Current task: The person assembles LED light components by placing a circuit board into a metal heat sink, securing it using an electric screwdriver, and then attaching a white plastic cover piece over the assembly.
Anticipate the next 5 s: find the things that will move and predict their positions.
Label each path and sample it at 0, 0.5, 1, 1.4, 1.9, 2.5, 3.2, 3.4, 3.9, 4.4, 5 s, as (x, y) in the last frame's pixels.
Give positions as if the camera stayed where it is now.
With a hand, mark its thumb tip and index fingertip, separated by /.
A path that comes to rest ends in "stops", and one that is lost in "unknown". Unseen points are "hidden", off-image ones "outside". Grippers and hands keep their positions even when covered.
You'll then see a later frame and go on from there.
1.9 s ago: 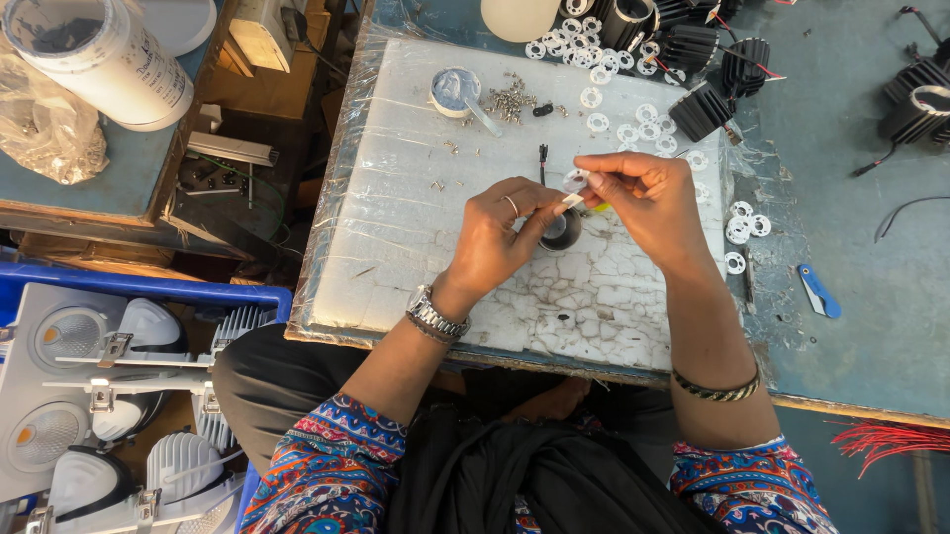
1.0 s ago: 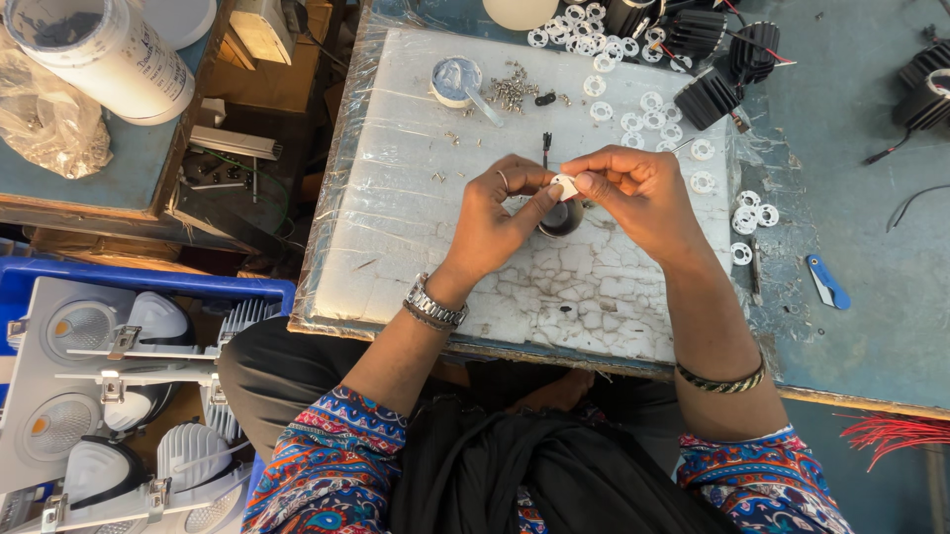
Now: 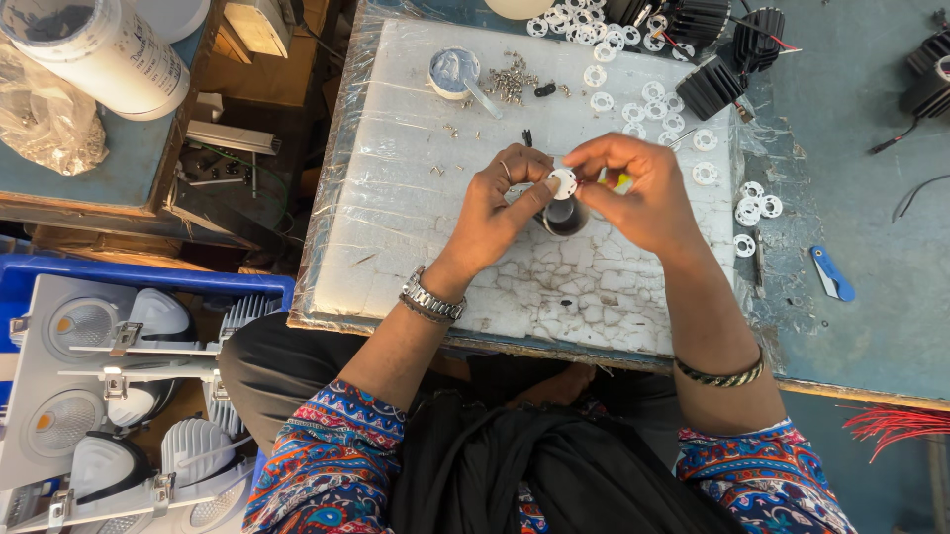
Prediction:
white round plastic LED holder: (561, 182) (563, 180) (562, 182) (561, 179) (559, 181) (565, 178) (575, 204) (602, 206) (629, 202) (614, 196) (594, 161)
black finned heat sink with wires: (563, 215) (563, 215) (563, 215) (563, 215) (563, 215) (563, 215) (556, 218) (549, 212) (551, 233) (541, 228) (525, 215)
left hand: (553, 191)/(556, 190) (557, 188)/(557, 181) (556, 189)/(557, 182) (552, 185)/(544, 186) (552, 184)/(543, 185) (568, 204)/(565, 176) (578, 225)/(573, 203) (577, 228)/(580, 203) (600, 208)/(610, 196) (592, 192)/(598, 184) (574, 160)/(576, 162)
right hand: (586, 189)/(573, 166) (571, 184)/(561, 170) (571, 183)/(562, 168) (569, 185)/(560, 170) (565, 183)/(560, 171) (571, 178)/(563, 169) (586, 197)/(572, 191) (612, 197)/(597, 194) (648, 192)/(627, 199) (632, 184)/(614, 196) (570, 181)/(585, 140)

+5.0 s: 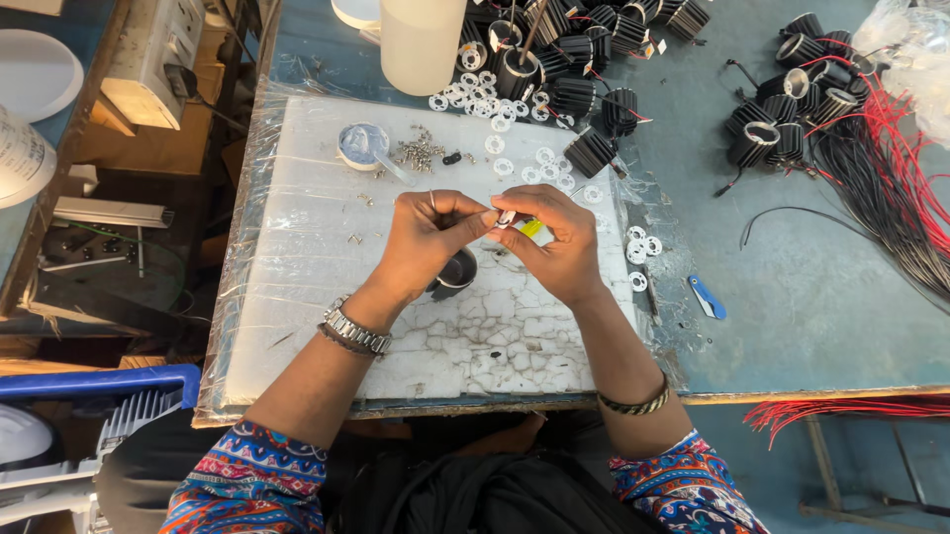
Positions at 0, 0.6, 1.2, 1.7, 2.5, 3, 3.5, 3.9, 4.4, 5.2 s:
white round plastic LED holder: (506, 218) (503, 229) (482, 218) (336, 139) (322, 117) (327, 122) stops
black finned heat sink with wires: (453, 273) (437, 285) (436, 278) (334, 227) (321, 220) (316, 224) (313, 226) (315, 225) (322, 221) (356, 236)
translucent plastic paste spatula: (392, 166) (392, 166) (392, 166) (392, 166) (400, 163) (389, 129) (379, 133) (383, 142) (383, 150) (378, 104)
left hand: (490, 219)/(491, 220) (489, 235)/(491, 229) (464, 224)/(468, 222) (319, 143)/(314, 156) (304, 129)/(310, 138) (309, 131)/(309, 143) (315, 135)/(311, 147) (314, 133)/(310, 145) (316, 129)/(317, 141) (317, 138)/(328, 142)
right hand: (488, 238)/(495, 201) (498, 241)/(495, 213) (485, 245)/(503, 202) (483, 215)/(481, 186) (409, 178)/(423, 157) (413, 123)/(411, 121) (401, 116)/(395, 121) (406, 126)/(395, 129) (402, 140)/(395, 137) (399, 117)/(397, 104)

